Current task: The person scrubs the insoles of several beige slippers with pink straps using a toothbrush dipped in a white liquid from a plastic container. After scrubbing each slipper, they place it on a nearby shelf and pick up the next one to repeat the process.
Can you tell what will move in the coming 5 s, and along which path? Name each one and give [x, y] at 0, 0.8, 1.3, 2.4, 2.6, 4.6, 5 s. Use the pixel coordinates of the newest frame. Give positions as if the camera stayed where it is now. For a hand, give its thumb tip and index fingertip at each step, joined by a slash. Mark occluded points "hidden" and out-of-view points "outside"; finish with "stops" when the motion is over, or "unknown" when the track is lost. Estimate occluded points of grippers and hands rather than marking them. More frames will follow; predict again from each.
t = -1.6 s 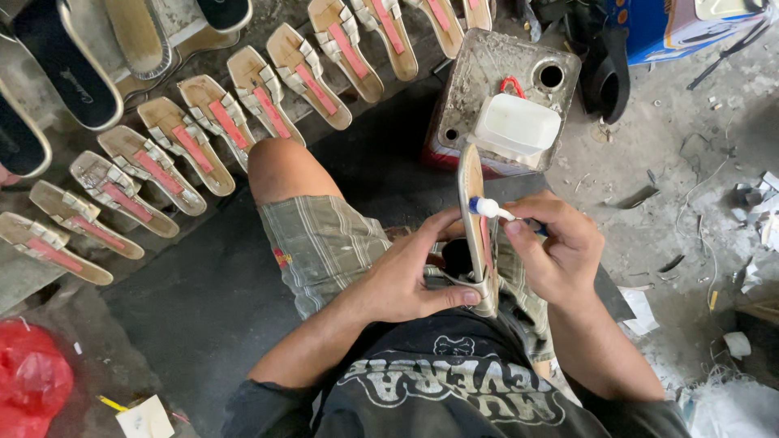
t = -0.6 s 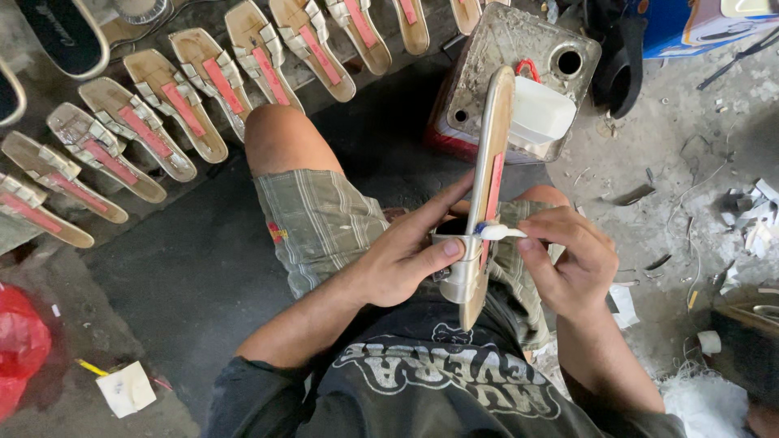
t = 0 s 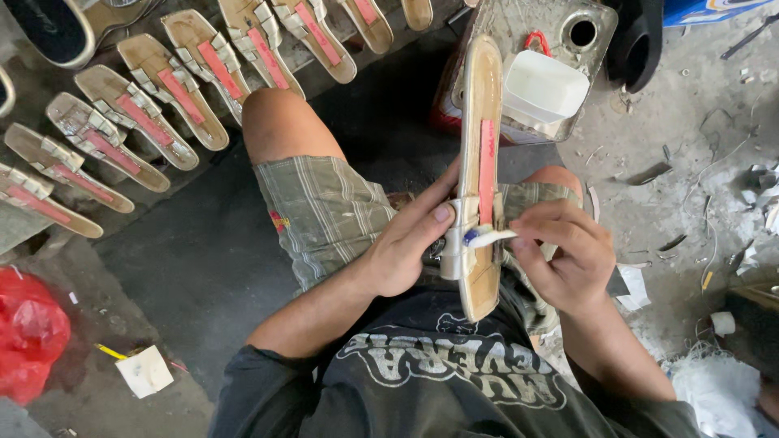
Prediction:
white and blue toothbrush: [505, 235] [506, 237] [553, 132] [486, 110] [470, 119] hidden [445, 143]
beige slipper with pink strip: [481, 183] [474, 190] [457, 202] [434, 148] [311, 98] [14, 183] [17, 220]
left hand: [446, 208]/[466, 157] [442, 207]/[461, 164] [449, 245]/[452, 167] [400, 213]/[331, 115] [298, 164]/[154, 98] [5, 193]/outside outside/[52, 103]
right hand: [518, 232]/[525, 227] [522, 237]/[524, 227] [527, 141]/[518, 152] [477, 124]/[466, 93] [470, 119]/[456, 124] unknown

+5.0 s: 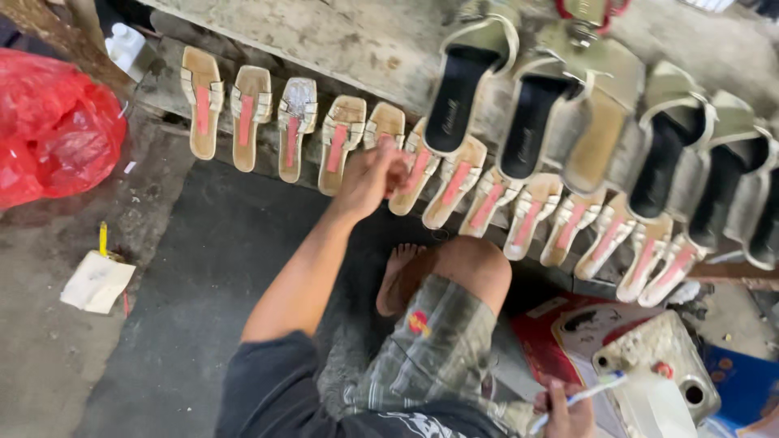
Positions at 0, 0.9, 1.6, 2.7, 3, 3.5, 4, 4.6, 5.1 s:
white and blue toothbrush: [579, 397] outside hidden outside outside outside outside outside outside
beige slipper with pink strip: [463, 88] outside outside outside outside outside outside outside outside
left hand: [384, 143]/[396, 160] outside outside/[616, 435] outside outside outside outside outside outside
right hand: [559, 378]/[565, 384] outside outside outside outside outside outside outside outside

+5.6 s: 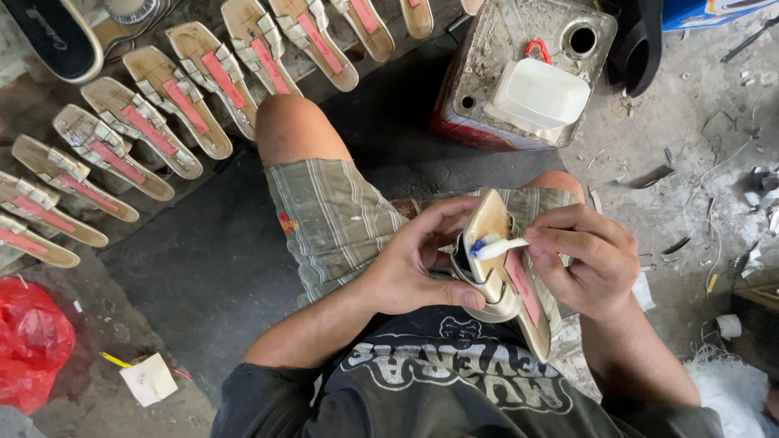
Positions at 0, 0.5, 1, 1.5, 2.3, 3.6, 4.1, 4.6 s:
white and blue toothbrush: [519, 243] [531, 259] [567, 111] [587, 115] [512, 234] [505, 236] [514, 249] [508, 256]
beige slipper with pink strip: [506, 270] [507, 281] [454, 242] [441, 234] [480, 268] [484, 282] [482, 271] [471, 275]
left hand: [475, 301]/[479, 200] [471, 302]/[488, 201] [408, 190]/[443, 179] [407, 192]/[415, 160] [459, 256]/[451, 184] [454, 259]/[444, 188] [454, 250]/[436, 186] [435, 247]/[426, 183]
right hand: [534, 238]/[538, 233] [548, 248]/[548, 245] [576, 124]/[573, 109] [583, 122]/[583, 119] [522, 233]/[522, 224] [522, 237]/[522, 229] [531, 251]/[528, 241] [518, 257]/[516, 249]

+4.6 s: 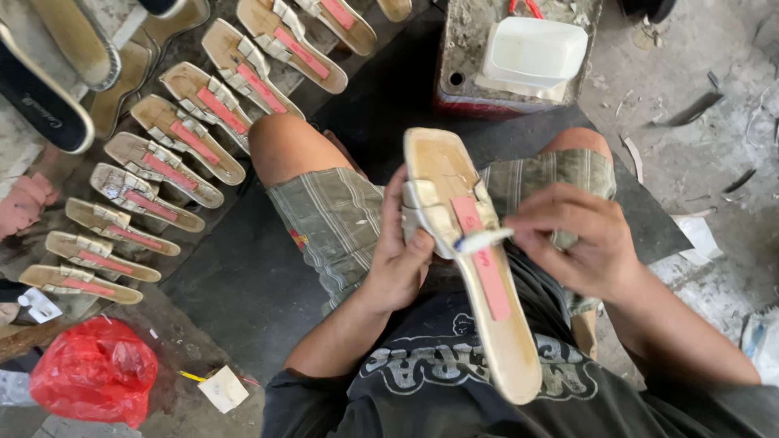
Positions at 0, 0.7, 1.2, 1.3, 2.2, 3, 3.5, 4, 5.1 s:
white and blue toothbrush: [505, 232] [490, 161] [553, 54] [568, 57] [501, 196] [503, 203] [509, 207] [521, 236] [512, 167]
beige slipper with pink strip: [470, 258] [448, 246] [436, 222] [437, 215] [467, 230] [465, 223] [467, 220] [455, 203] [411, 142]
left hand: [424, 236]/[413, 168] [396, 203]/[415, 151] [409, 190]/[416, 152] [405, 187]/[408, 147] [438, 210]/[416, 144] [434, 200]/[404, 142] [435, 199]/[405, 143] [420, 189]/[388, 137] [380, 131]/[393, 116]
right hand: [516, 233]/[512, 224] [512, 172]/[507, 165] [558, 60]/[557, 60] [575, 69]/[577, 69] [512, 200]/[510, 192] [521, 206]/[516, 195] [524, 208]/[519, 196] [532, 231]/[536, 223] [523, 170]/[517, 153]

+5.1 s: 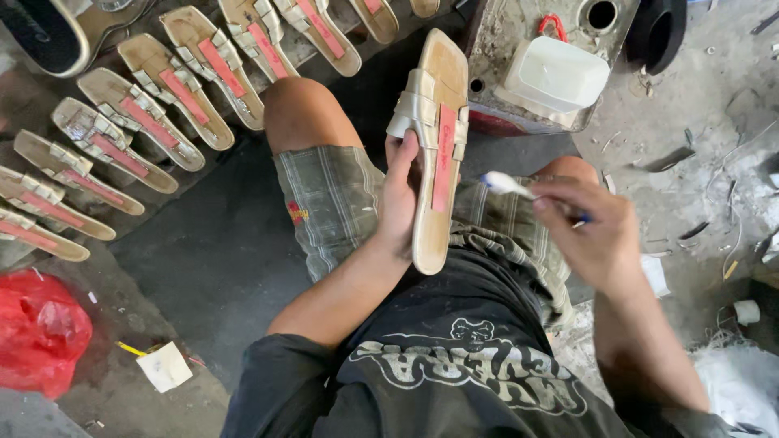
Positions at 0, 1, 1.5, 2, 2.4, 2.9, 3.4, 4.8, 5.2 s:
white and blue toothbrush: [531, 195] [481, 249] [533, 274] [606, 98] [590, 81] [562, 180] [492, 229] [535, 189] [532, 208]
beige slipper with pink strip: [436, 152] [446, 149] [482, 142] [453, 128] [435, 172] [440, 167] [457, 182] [500, 207] [486, 191]
left hand: [409, 136]/[420, 123] [410, 129]/[417, 107] [456, 159]/[413, 119] [471, 187]/[438, 128] [464, 208]/[436, 152] [455, 181]/[431, 162] [467, 193]/[441, 182] [491, 284]/[479, 164] [475, 269]/[464, 143]
right hand: [540, 199]/[538, 182] [492, 247]/[493, 242] [513, 214]/[543, 218] [598, 115]/[610, 100] [594, 87]/[589, 85] [572, 188]/[563, 173] [502, 235]/[495, 221] [541, 195]/[543, 184] [537, 212]/[538, 202]

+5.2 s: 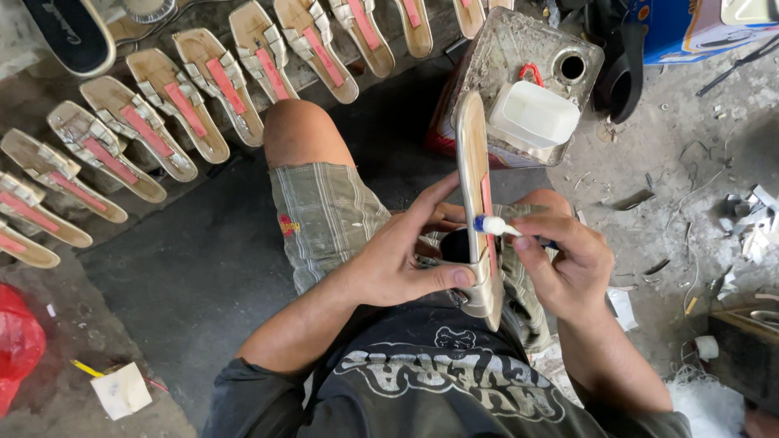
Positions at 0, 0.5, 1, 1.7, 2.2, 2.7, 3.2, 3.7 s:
white and blue toothbrush: [516, 232] [511, 231] [494, 249] [532, 150] [509, 203] [560, 173] [524, 174] [477, 138]
beige slipper with pink strip: [478, 213] [479, 201] [471, 199] [465, 215] [441, 207] [471, 188] [384, 181] [96, 246]
left hand: [467, 281]/[459, 171] [446, 230]/[467, 171] [436, 209]/[459, 168] [419, 210]/[455, 204] [454, 254]/[463, 237] [447, 294]/[434, 214] [395, 231]/[326, 143] [136, 244]/[55, 266]
right hand: [519, 236]/[521, 226] [515, 233]/[519, 225] [504, 248]/[507, 245] [519, 174]/[516, 158] [503, 211]/[494, 187] [523, 205]/[538, 193] [503, 197]/[504, 180] [454, 146]/[460, 137]

